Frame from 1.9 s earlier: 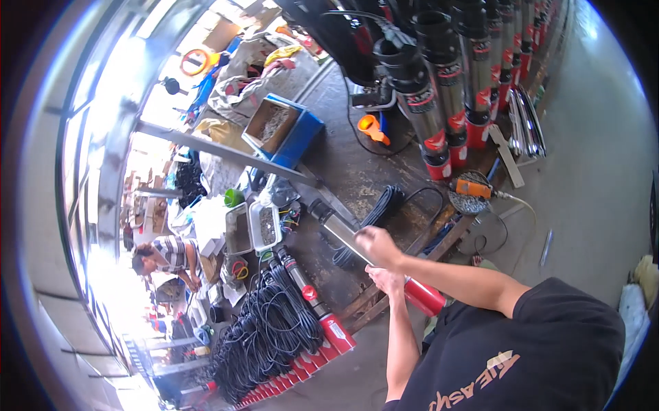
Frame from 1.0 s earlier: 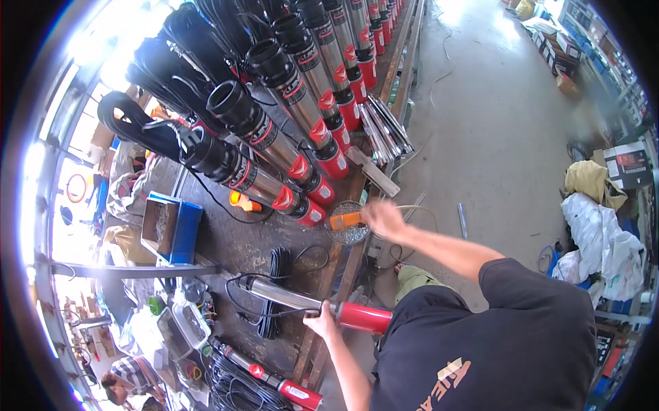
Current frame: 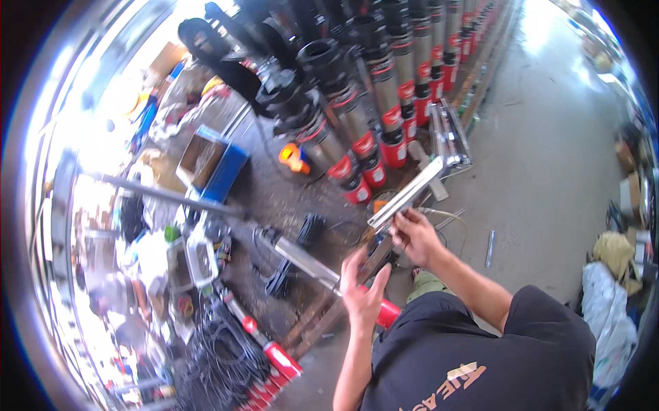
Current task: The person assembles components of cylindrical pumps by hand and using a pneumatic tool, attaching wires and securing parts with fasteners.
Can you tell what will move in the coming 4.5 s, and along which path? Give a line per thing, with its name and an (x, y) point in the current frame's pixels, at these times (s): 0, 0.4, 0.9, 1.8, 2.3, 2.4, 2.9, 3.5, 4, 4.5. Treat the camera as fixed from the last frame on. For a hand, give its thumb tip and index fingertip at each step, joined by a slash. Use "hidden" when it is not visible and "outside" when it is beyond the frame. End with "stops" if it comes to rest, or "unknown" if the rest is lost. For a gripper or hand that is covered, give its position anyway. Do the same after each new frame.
steel cylindrical pump with red end: (327, 277) (327, 277) (327, 277) (329, 263) (324, 265) (324, 266) (326, 266) (320, 269) stops
long shiny metal cable guard: (406, 192) (366, 282) (349, 275) (268, 214) (264, 215) (264, 218) (264, 220) (278, 228) (304, 253) (313, 259)
left hand: (383, 264)/(368, 255) (348, 266)/(342, 263) (315, 263)/(313, 264) (276, 218)/(275, 214) (272, 217)/(272, 216) (272, 218)/(273, 217) (274, 216)/(275, 216) (273, 216)/(274, 216) (271, 217)/(272, 217) (304, 240)/(293, 251)
right hand: (398, 214)/(394, 214) (347, 262)/(348, 247) (350, 288)/(356, 277) (280, 235)/(283, 227) (277, 233)/(281, 226) (277, 235)/(280, 227) (281, 234)/(281, 224) (285, 236)/(289, 227) (311, 266)/(308, 247) (312, 265)/(304, 248)

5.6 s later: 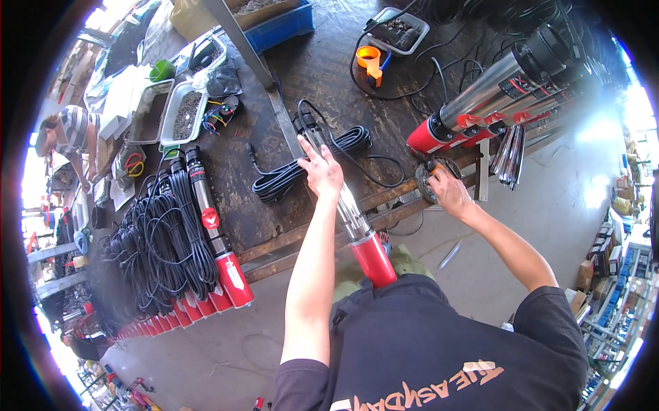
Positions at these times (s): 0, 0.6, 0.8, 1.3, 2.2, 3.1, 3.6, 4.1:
steel cylindrical pump with red end: (345, 203) (341, 200) (339, 202) (339, 198) (342, 194) (357, 201) (341, 196) (327, 189)
long shiny metal cable guard: (342, 195) (323, 190) (319, 191) (325, 188) (337, 181) (355, 186) (337, 181) (313, 174)
orange pneumatic screwdriver: (441, 175) (441, 175) (441, 175) (441, 175) (441, 175) (449, 182) (414, 160) (339, 94)
right hand: (432, 186)/(435, 184) (319, 134)/(318, 133) (313, 134)/(310, 131) (322, 119)/(326, 116) (315, 135)/(314, 129) (445, 167)/(435, 170) (391, 149)/(411, 120) (326, 97)/(327, 91)

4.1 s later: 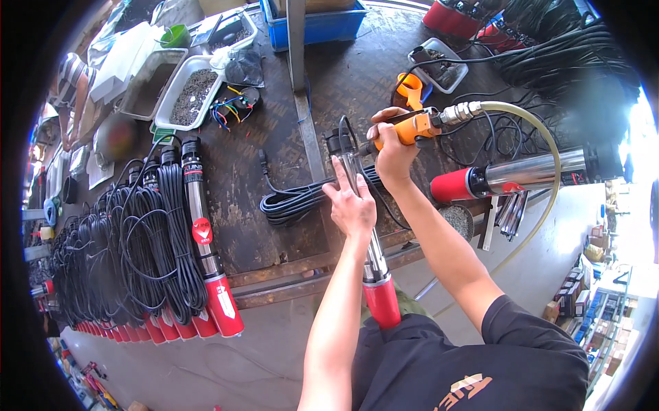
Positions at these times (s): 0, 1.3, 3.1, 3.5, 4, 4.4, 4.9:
orange pneumatic screwdriver: (408, 129) (411, 133) (467, 178) (530, 309) (545, 312) (548, 309) (516, 313)
left hand: (360, 178)/(331, 159) (359, 179)/(330, 159) (358, 175)/(324, 168) (447, 226)/(442, 226) (451, 213)/(446, 217) (449, 247)/(452, 254) (421, 267)/(428, 265)
right hand: (379, 124)/(383, 117) (369, 128)/(372, 124) (403, 153)/(412, 144) (510, 284)/(519, 281) (518, 284)/(525, 282) (519, 283)/(526, 277) (493, 292)/(501, 281)

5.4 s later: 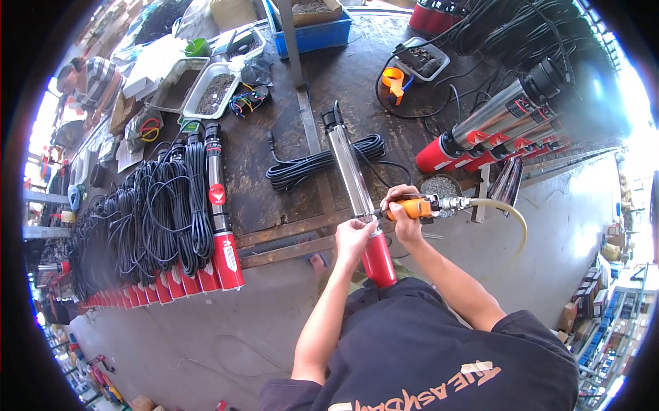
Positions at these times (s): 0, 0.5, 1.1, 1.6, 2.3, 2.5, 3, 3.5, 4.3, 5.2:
steel cylindrical pump with red end: (359, 200) (361, 200) (353, 203) (353, 203) (353, 203) (353, 203) (354, 204) (352, 203) (322, 202) (238, 203)
coiled black power cable: (324, 162) (324, 162) (324, 162) (324, 162) (324, 162) (324, 162) (324, 162) (324, 162) (322, 162) (268, 143)
long shiny metal cable guard: (352, 175) (352, 175) (352, 175) (352, 175) (352, 175) (352, 175) (352, 175) (352, 175) (316, 182) hidden
orange pneumatic screwdriver: (412, 209) (409, 206) (434, 218) (439, 229) (436, 228) (431, 231) (407, 215) (416, 221) (448, 197) (448, 197)
left hand: (374, 221)/(368, 231) (375, 218)/(363, 231) (347, 230)/(348, 225) (352, 224)/(358, 233) (360, 230)/(365, 228) (361, 225)/(365, 226) (362, 224)/(359, 234) (356, 223)/(352, 235) (343, 230)/(313, 221) (278, 227)/(276, 227)
right hand: (390, 203)/(395, 195) (382, 205)/(387, 199) (410, 209)/(416, 199) (413, 222)/(421, 211) (414, 221)/(421, 210) (407, 223)/(415, 213) (383, 209)/(389, 201) (397, 213)/(399, 205) (368, 161)/(364, 137) (278, 189)/(284, 189)

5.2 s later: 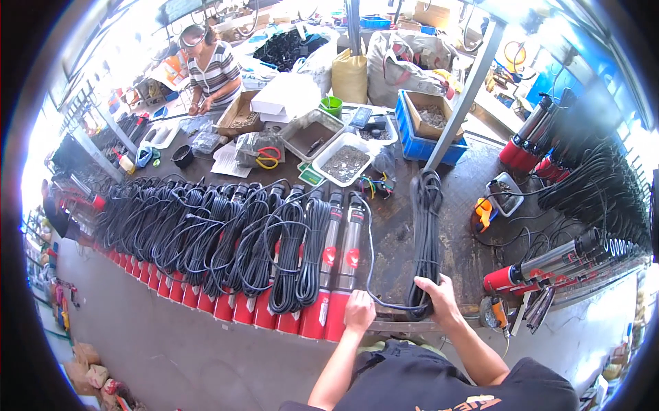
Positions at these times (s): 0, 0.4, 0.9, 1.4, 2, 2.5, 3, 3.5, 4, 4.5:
coiled black power cable: (426, 245) (335, 257) (346, 257) stops
steel cylindrical pump with red end: (546, 265) (546, 265) (546, 265) (546, 265) (546, 265) (554, 253) (519, 275) (506, 293) (492, 289) (506, 322)
coiled black power cable: hidden hidden hidden hidden hidden (590, 179) (590, 179) (590, 179) (590, 179) (586, 166)
left hand: (370, 301)/(368, 301) (400, 316)/(395, 306) outside unknown
right hand: (417, 279)/(416, 279) (342, 289)/(344, 274) (483, 301)/(489, 293) (478, 326)/(498, 301) (476, 324)/(499, 297) (478, 325)/(501, 300) (479, 323)/(503, 299) (534, 258)/(563, 261) (550, 256)/(569, 261) (559, 165)/(573, 169)

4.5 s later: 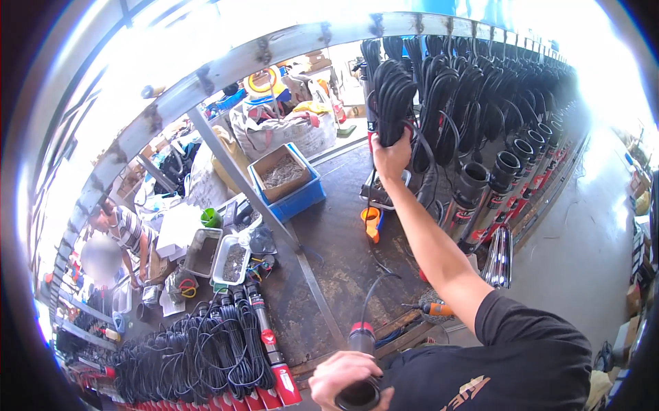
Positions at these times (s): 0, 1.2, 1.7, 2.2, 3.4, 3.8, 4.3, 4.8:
steel cylindrical pump with red end: (359, 362) (333, 369) (314, 376) (318, 382) (400, 383) stops
coiled black power cable: (391, 113) (305, 294) (334, 296) (346, 295) (355, 293) (355, 295) (345, 305) (347, 304)
left hand: (391, 391)/(373, 370) outside outside outside (317, 306)/(316, 304) (333, 306)/(326, 304) (309, 317)/(303, 323) (309, 319)/(308, 314)
right hand: (376, 136)/(397, 124) (296, 272)/(298, 269) (345, 305)/(341, 287) (351, 336)/(343, 340) (380, 310)/(380, 296) (370, 289)/(366, 279) (377, 305)/(371, 289) (441, 282)/(443, 281)

